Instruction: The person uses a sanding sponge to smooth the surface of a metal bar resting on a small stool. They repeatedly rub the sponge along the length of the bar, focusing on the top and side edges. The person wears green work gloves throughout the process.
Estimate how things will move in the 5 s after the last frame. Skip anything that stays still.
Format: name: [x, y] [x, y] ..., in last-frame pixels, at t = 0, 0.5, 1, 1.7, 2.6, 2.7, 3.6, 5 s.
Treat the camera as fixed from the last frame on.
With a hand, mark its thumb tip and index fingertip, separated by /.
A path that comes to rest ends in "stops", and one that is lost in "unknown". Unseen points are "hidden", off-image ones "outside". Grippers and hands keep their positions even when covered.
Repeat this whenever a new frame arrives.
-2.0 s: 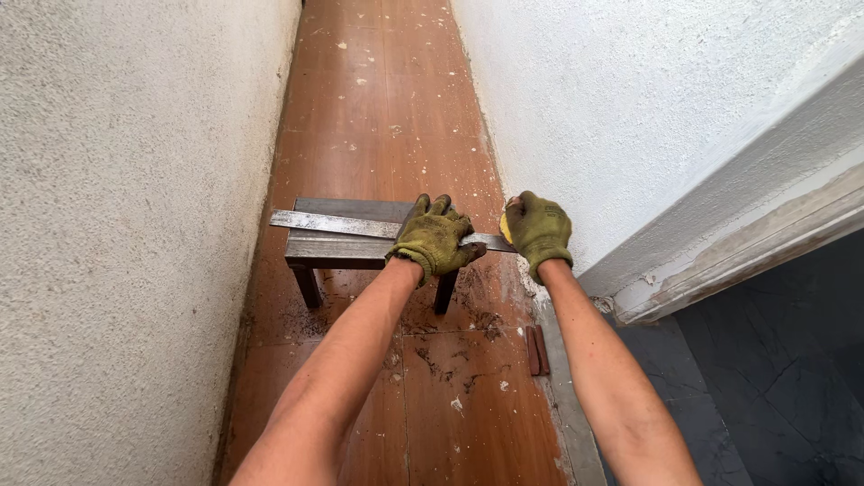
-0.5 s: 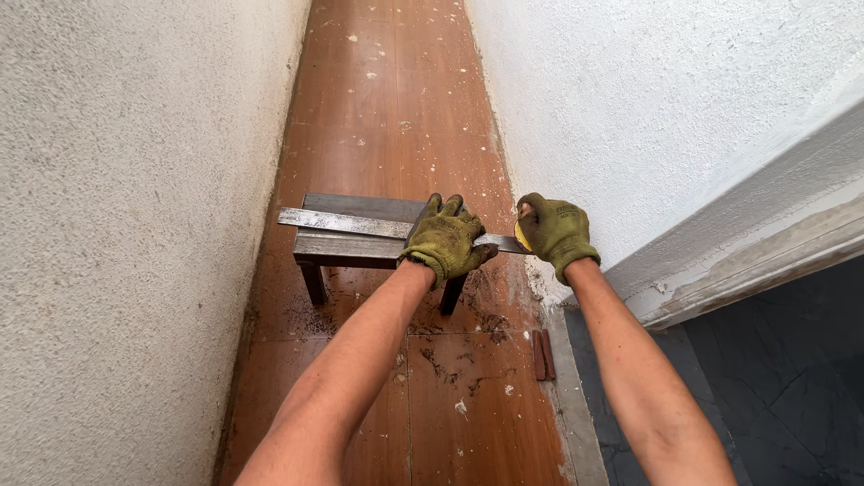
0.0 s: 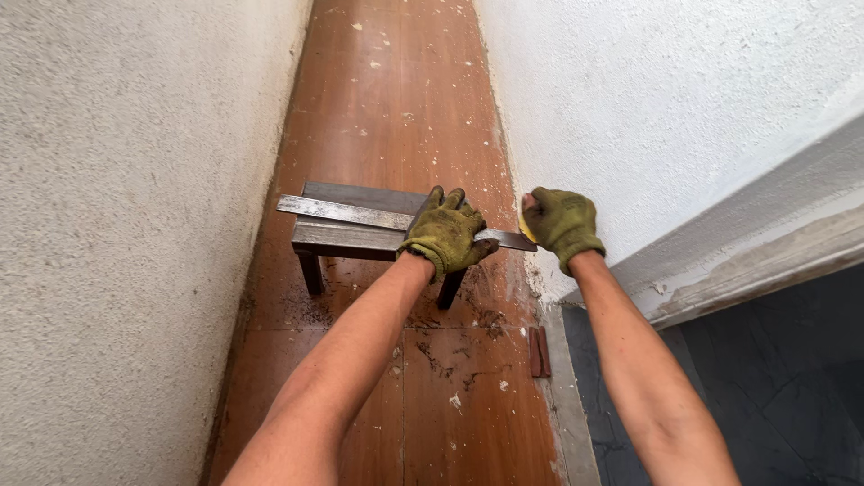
round orange and yellow sanding pad: [529, 225] [522, 219] [529, 225] [509, 221] [501, 219] [515, 225] [529, 226] [570, 254]
left hand: [495, 246]/[475, 229] [495, 245]/[476, 226] [493, 245]/[475, 230] [497, 245]/[477, 225] [497, 217]/[486, 214] [466, 203]/[451, 195] [373, 201]/[362, 197] [513, 280]/[535, 245]
right hand: [526, 193]/[533, 211] [524, 193]/[528, 206] [532, 194]/[535, 212] [513, 195]/[515, 208] [501, 200]/[501, 199] [513, 199]/[513, 203] [535, 195]/[540, 205] [560, 254]/[574, 251]

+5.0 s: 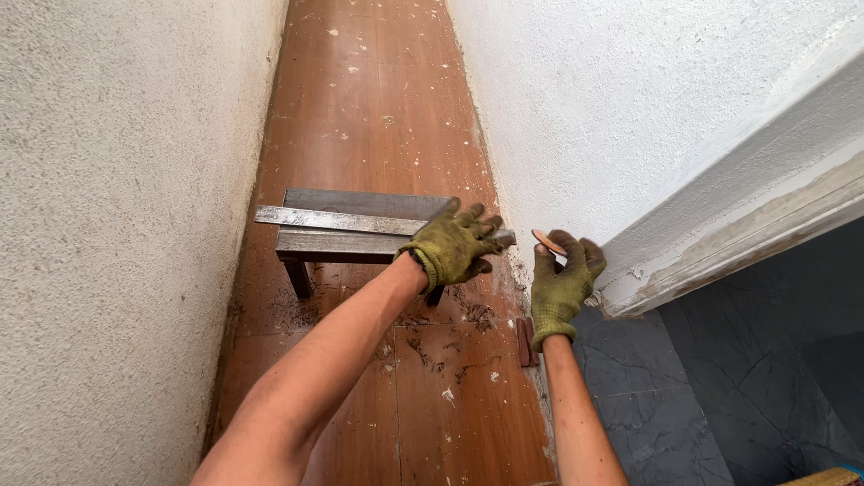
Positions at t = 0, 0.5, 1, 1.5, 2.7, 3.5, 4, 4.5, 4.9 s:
round orange and yellow sanding pad: [549, 243] [526, 234] [491, 243] [496, 242] [527, 232] [513, 247] [502, 248] [490, 237] [499, 233]
left hand: [496, 269]/[516, 236] [404, 240]/[382, 194] [401, 236]/[376, 194] stops
right hand: [540, 243]/[554, 240] [519, 225]/[524, 220] [492, 259]/[488, 231] [491, 251]/[485, 230] [528, 223]/[543, 217] [522, 249]/[509, 228] [518, 257]/[501, 234] [498, 253]/[484, 231] [493, 232]/[487, 229]

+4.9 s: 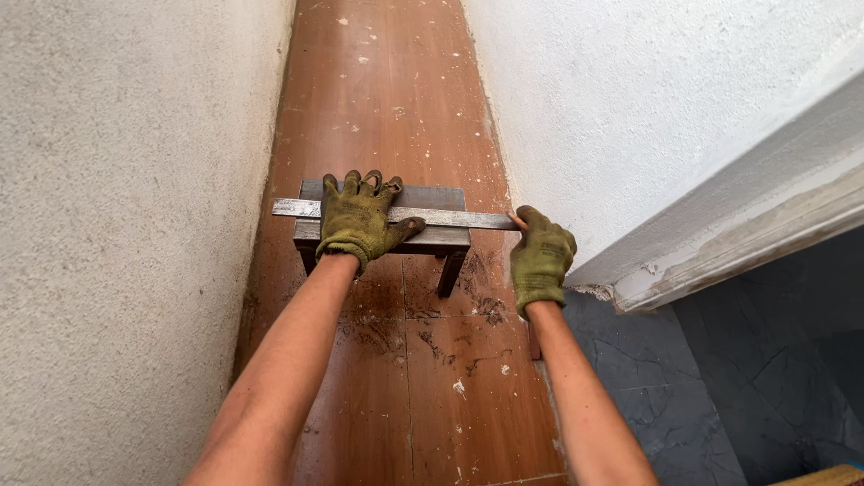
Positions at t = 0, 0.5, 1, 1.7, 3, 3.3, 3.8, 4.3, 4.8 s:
round orange and yellow sanding pad: [521, 223] [452, 230] [453, 225] [425, 218] [436, 211] [410, 211] [452, 210] [460, 215] [447, 210]
left hand: [422, 226]/[395, 183] [420, 225]/[395, 185] [404, 226]/[384, 188] [405, 222]/[379, 201] [394, 201]/[383, 195] [384, 198]/[381, 190] [384, 207]/[380, 194] [383, 205]/[378, 191] [381, 200]/[377, 186]
right hand: [515, 222]/[509, 219] [473, 236]/[450, 215] [460, 242]/[447, 214] [433, 223]/[420, 203] [431, 217]/[424, 204] [409, 214]/[401, 198] [443, 218]/[453, 187] [455, 222]/[461, 199] [429, 220]/[443, 198]

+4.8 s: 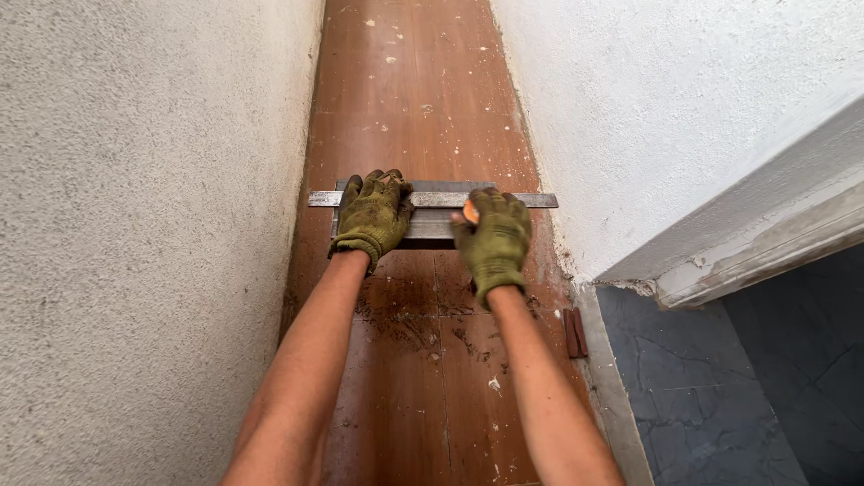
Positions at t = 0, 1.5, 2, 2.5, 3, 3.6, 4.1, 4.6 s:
round orange and yellow sanding pad: [475, 212] [439, 207] [421, 210] [410, 179] [394, 189] [316, 199] [323, 189] [318, 195]
left hand: [410, 201]/[406, 188] [407, 202]/[402, 185] [426, 210]/[401, 191] [421, 178]/[401, 168] [402, 185]/[375, 180] [310, 193]/[302, 199] [342, 187]/[325, 177] [314, 171]/[314, 183]
right hand: [456, 221]/[471, 200] [438, 209]/[429, 196] [460, 182]/[449, 164] [447, 197]/[457, 200] [449, 198]/[459, 203] [450, 197]/[472, 188] stops

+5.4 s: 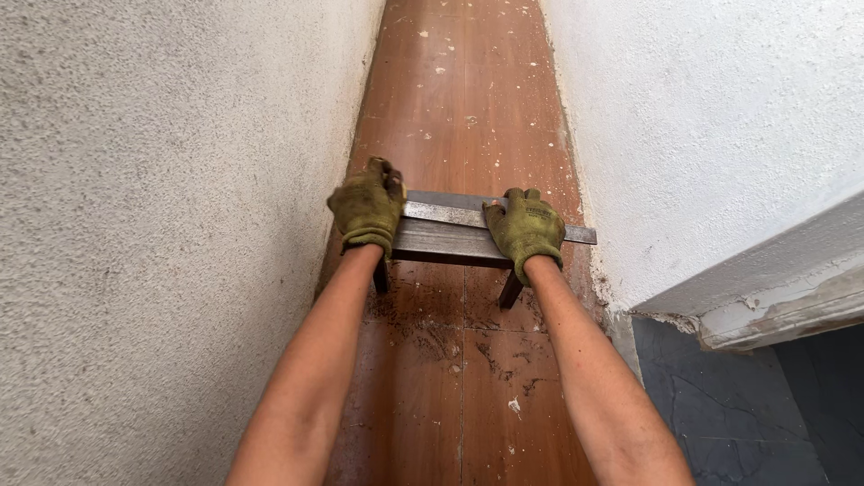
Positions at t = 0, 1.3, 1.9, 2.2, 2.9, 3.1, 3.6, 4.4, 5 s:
round orange and yellow sanding pad: [391, 188] [469, 224] [490, 245] [558, 230] [486, 228] [516, 223] [559, 228] [493, 212] [550, 216]
left hand: [389, 174]/[377, 182] [404, 202]/[412, 175] [419, 220]/[413, 208] [431, 224]/[419, 217] [441, 215]/[430, 208] [439, 216]/[432, 206] [441, 217]/[434, 210] [436, 220]/[434, 207] [429, 221]/[430, 208]
right hand: [488, 209]/[510, 200] [455, 245]/[475, 209] [490, 254]/[492, 229] [561, 229]/[556, 208] [474, 225]/[480, 206] [515, 232]/[517, 200] [551, 236]/[562, 205] [496, 228]/[497, 194] [550, 230]/[549, 202]

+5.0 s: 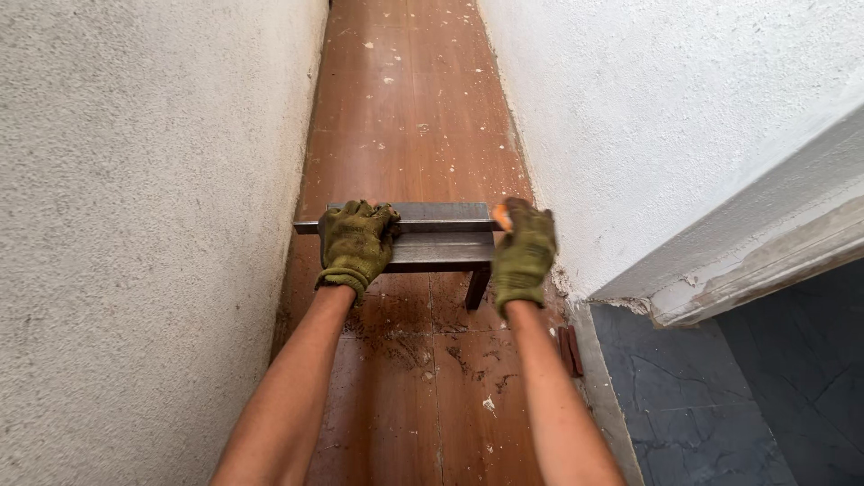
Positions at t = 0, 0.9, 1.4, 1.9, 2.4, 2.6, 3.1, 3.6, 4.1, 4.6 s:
round orange and yellow sanding pad: [506, 216] [571, 229] [551, 236] [555, 236] [474, 232] [486, 236] [483, 239] [518, 242] [573, 250] [544, 220]
left hand: [390, 233]/[390, 221] [405, 236]/[401, 230] [408, 220]/[395, 197] [437, 244]/[404, 197] [433, 244]/[402, 199] [432, 241]/[401, 198] [433, 239]/[400, 198] [430, 241]/[398, 199] [432, 242]/[429, 217] [467, 234]/[471, 215]
right hand: [508, 229]/[503, 203] [557, 225]/[549, 231] [551, 245]/[543, 225] [555, 224]/[576, 207] [482, 236]/[471, 222] [503, 247]/[485, 225] [496, 250]/[479, 226] [502, 250]/[524, 223] [585, 223]/[561, 231] [542, 208]/[536, 219]

